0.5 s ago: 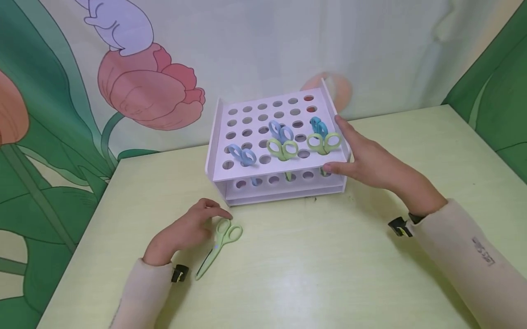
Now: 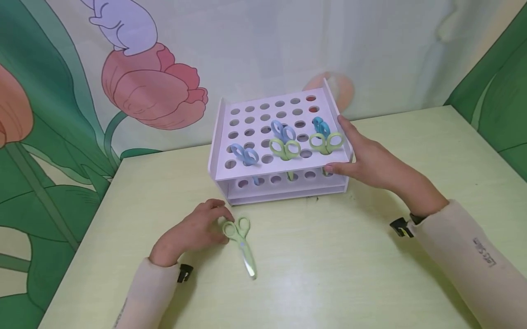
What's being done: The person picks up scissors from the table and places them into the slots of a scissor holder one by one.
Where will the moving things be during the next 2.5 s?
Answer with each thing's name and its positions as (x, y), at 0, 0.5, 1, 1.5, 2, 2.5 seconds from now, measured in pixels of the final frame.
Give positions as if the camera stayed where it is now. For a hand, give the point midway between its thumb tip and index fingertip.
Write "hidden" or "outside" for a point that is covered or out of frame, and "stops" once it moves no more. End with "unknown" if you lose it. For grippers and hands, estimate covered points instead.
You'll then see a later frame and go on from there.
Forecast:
light green scissors: (242, 243) (252, 220) (233, 195) (210, 112) (228, 124) (246, 140)
left hand: (231, 226) (234, 216) (219, 201) (204, 104) (223, 112) (245, 132)

